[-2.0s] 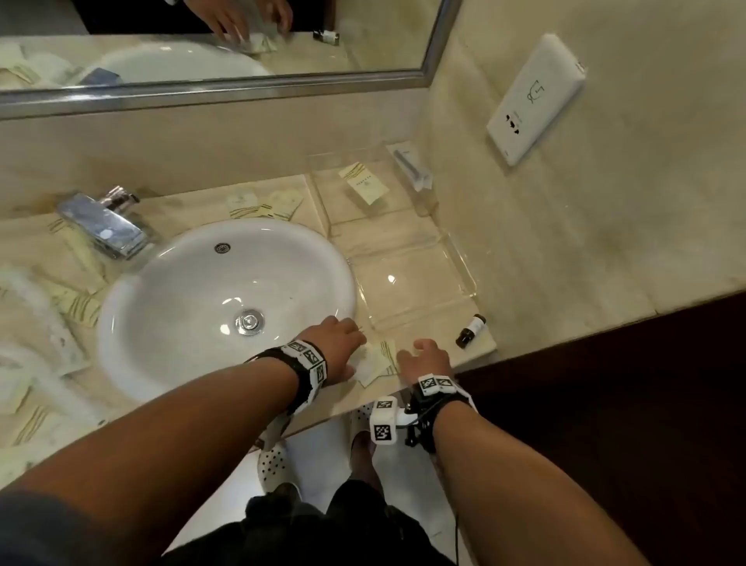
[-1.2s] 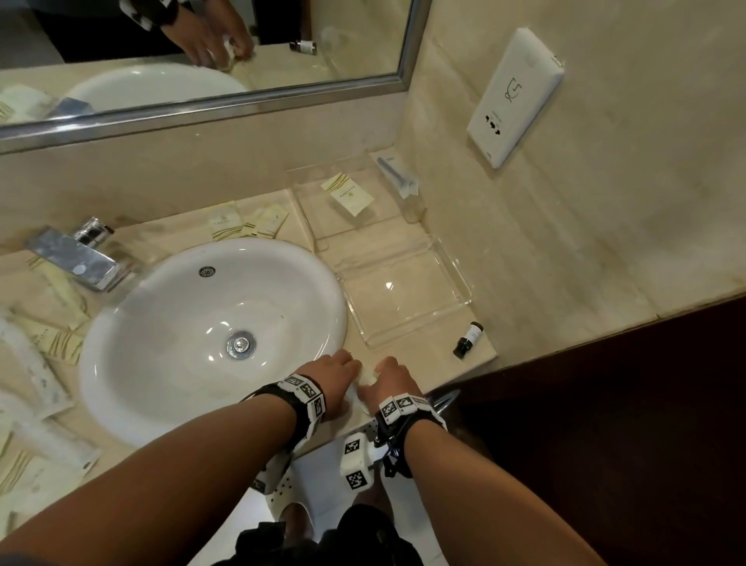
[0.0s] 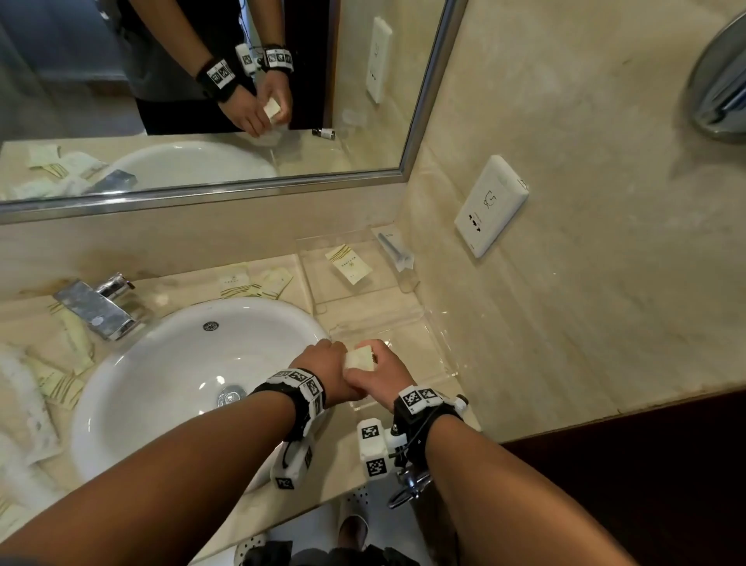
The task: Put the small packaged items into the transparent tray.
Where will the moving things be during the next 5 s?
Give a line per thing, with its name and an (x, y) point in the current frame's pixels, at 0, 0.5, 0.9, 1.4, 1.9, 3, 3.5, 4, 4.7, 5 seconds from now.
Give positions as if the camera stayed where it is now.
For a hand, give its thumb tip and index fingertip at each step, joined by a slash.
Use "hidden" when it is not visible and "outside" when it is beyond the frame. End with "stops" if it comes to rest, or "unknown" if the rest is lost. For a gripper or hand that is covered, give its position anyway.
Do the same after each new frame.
pale yellow striped sachets: (359, 361) (365, 382) (367, 433) (367, 445) (365, 440) (375, 350) (367, 346) (366, 344) (352, 342) (352, 342)
left hand: (365, 389)/(344, 364) (359, 406)/(358, 361) (354, 439)/(348, 414) (352, 440)/(341, 433) (348, 432)/(338, 430) (347, 350)/(340, 360) (356, 382)/(363, 366) (360, 384)/(356, 368) (300, 335)/(292, 315) (277, 304)/(271, 282)
right hand: (347, 374)/(354, 347) (372, 382)/(368, 371) (380, 440)/(374, 422) (378, 447)/(375, 436) (381, 437)/(380, 434) (390, 355)/(397, 364) (382, 356)/(376, 358) (379, 358)/(379, 348) (353, 309)/(349, 301) (333, 298)/(332, 288)

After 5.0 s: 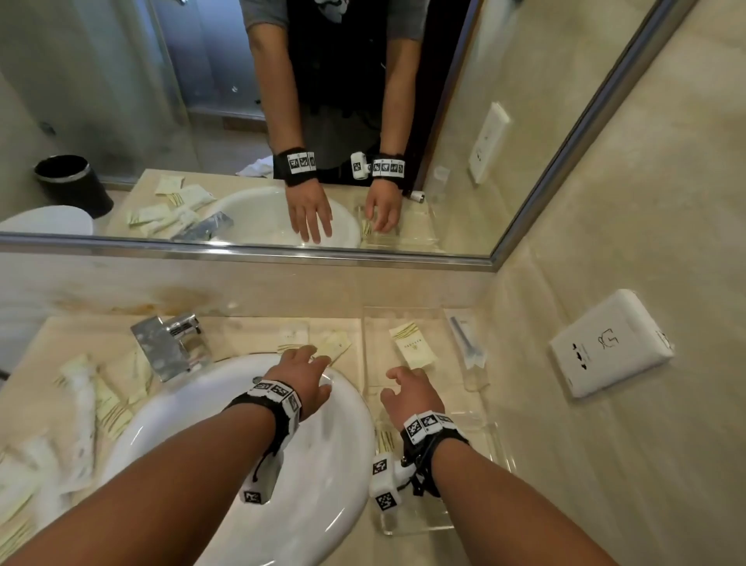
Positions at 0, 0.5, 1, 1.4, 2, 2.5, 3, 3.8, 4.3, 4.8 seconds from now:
pale yellow striped packet: (413, 345) (407, 337) (408, 332) (330, 326) (329, 338) (330, 322) (311, 334) (297, 340) (300, 344) (295, 336)
pair of pale yellow sachets: (312, 342) (312, 342) (312, 342) (300, 341) (295, 341) (298, 341) (303, 344) (297, 342) (300, 346) (295, 339)
left hand: (329, 383)/(328, 354) (340, 352)/(341, 332) (293, 355)/(290, 328) (288, 363)/(287, 336) (281, 382)/(287, 343) (284, 386)/(288, 344) (291, 376)/(297, 358) (293, 341)/(288, 328) (294, 343)/(293, 329) (284, 334)/(287, 331)
right hand: (388, 388)/(389, 374) (408, 344)/(421, 326) (408, 333)/(418, 320) (326, 327)/(331, 338) (327, 342)/(339, 345) (329, 322)/(340, 321) (311, 337)/(315, 332) (302, 343)/(301, 330) (305, 345)/(302, 327) (312, 340)/(301, 324)

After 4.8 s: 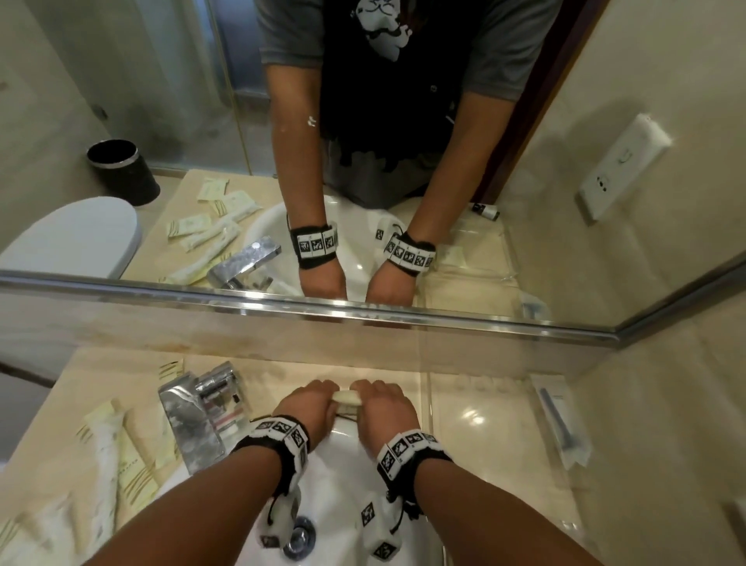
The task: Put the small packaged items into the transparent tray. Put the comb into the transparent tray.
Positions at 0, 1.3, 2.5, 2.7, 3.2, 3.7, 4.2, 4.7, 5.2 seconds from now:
pale yellow striped packet: (346, 399) outside outside outside outside outside stops
pair of pale yellow sachets: (346, 401) (519, 548) outside outside outside hidden hidden hidden hidden
left hand: (334, 401)/(337, 392) (452, 543)/(455, 511) outside outside outside outside/(385, 533) outside outside outside
right hand: (367, 410)/(354, 385) outside/(552, 541) outside/(510, 562) outside/(503, 560) outside/(523, 546) outside/(463, 539) outside outside outside

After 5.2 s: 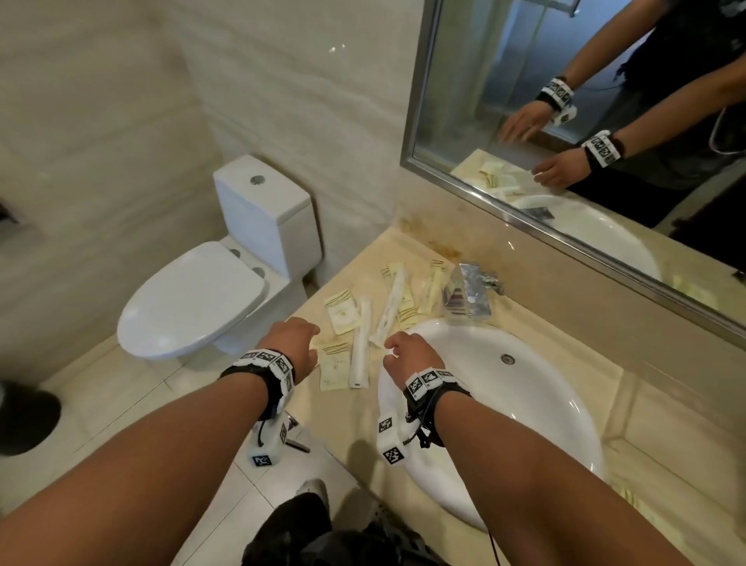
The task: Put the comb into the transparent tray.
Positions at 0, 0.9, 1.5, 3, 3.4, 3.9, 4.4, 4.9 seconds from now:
cream striped sachets: (333, 365) (306, 351) (311, 355) (330, 310) (329, 307) (338, 302) (334, 298) (347, 327)
square cream striped sachet: (342, 312) (342, 312) (342, 312) (343, 296) (349, 293) (358, 296) (337, 304) hidden
left hand: (314, 350)/(316, 327) (298, 364)/(291, 339) (303, 356)/(299, 340) (323, 307)/(319, 311) (322, 303)/(315, 303) (321, 308)/(325, 306) (336, 313)/(332, 299) (337, 336)/(337, 330)
right hand: (389, 354)/(386, 343) (340, 357)/(335, 339) (337, 357)/(339, 348) (343, 301)/(347, 278) (355, 298)/(355, 273) (356, 295)/(372, 268) (340, 320)/(341, 304) (343, 328)/(352, 320)

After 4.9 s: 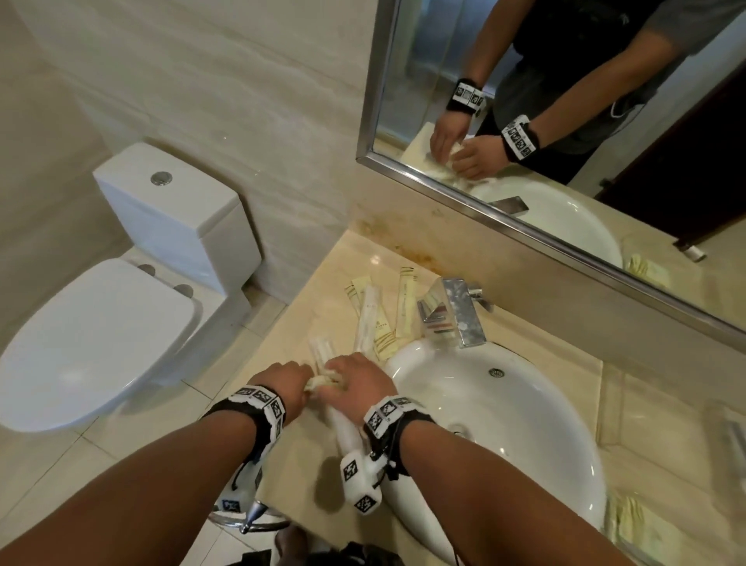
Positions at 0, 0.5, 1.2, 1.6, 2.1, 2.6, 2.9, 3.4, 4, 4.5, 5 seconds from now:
cream striped sachets: (322, 382) (339, 347) (357, 326) (348, 324) (315, 366) (279, 414) (279, 421) (281, 418) (285, 418) (339, 374) (478, 409)
clear vanity kit packet with red strip: (438, 323) (439, 335) (408, 340) (356, 339) (314, 379) (280, 418) (280, 419) (282, 420) (285, 422) (340, 368) (478, 402)
left hand: (309, 390)/(306, 379) (331, 360)/(323, 343) (346, 341)/(333, 324) (339, 334)/(331, 325) (298, 385)/(291, 366) (269, 430)/(259, 403) (279, 431)/(270, 399) (277, 426)/(258, 406) (284, 426)/(271, 406) (333, 375)/(316, 376) (457, 396)/(447, 398)
right hand: (319, 389)/(326, 369) (430, 346)/(428, 369) (411, 362)/(413, 362) (366, 363)/(369, 361) (331, 384)/(354, 334) (299, 415)/(291, 391) (294, 426)/(281, 397) (303, 423)/(294, 400) (312, 418)/(300, 397) (355, 373)/(361, 369) (490, 411)/(489, 415)

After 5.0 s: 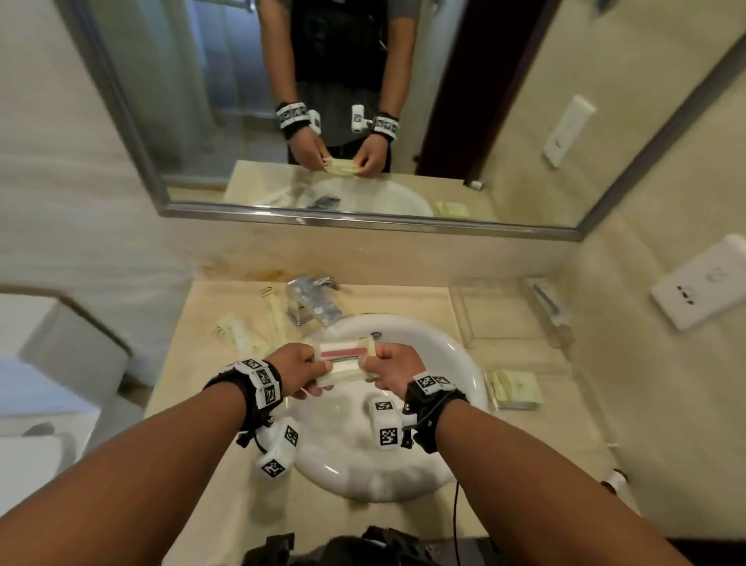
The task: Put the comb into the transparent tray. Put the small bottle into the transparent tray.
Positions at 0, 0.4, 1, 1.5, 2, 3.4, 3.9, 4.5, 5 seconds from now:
cream striped sachets: (345, 363) (449, 368) (560, 383) (582, 379) (572, 387) (562, 387) (579, 386) stops
clear vanity kit packet with red strip: (345, 358) (446, 364) (556, 379) (578, 377) (568, 385) (560, 382) (571, 381) (571, 381) hidden
left hand: (330, 364)/(326, 371) (425, 368)/(421, 376) (543, 382)/(524, 390) (557, 383)/(550, 388) (542, 395)/(537, 383) (541, 396)/(541, 372) (530, 378)/(525, 355) (492, 384)/(488, 368) (477, 355)/(477, 339)
right hand: (360, 362)/(362, 364) (455, 368)/(459, 374) (563, 383)/(560, 377) (586, 388)/(584, 383) (573, 389)/(577, 384) (559, 405)/(560, 376) (553, 400)/(551, 366) (525, 426)/(520, 394) (547, 394)/(544, 367)

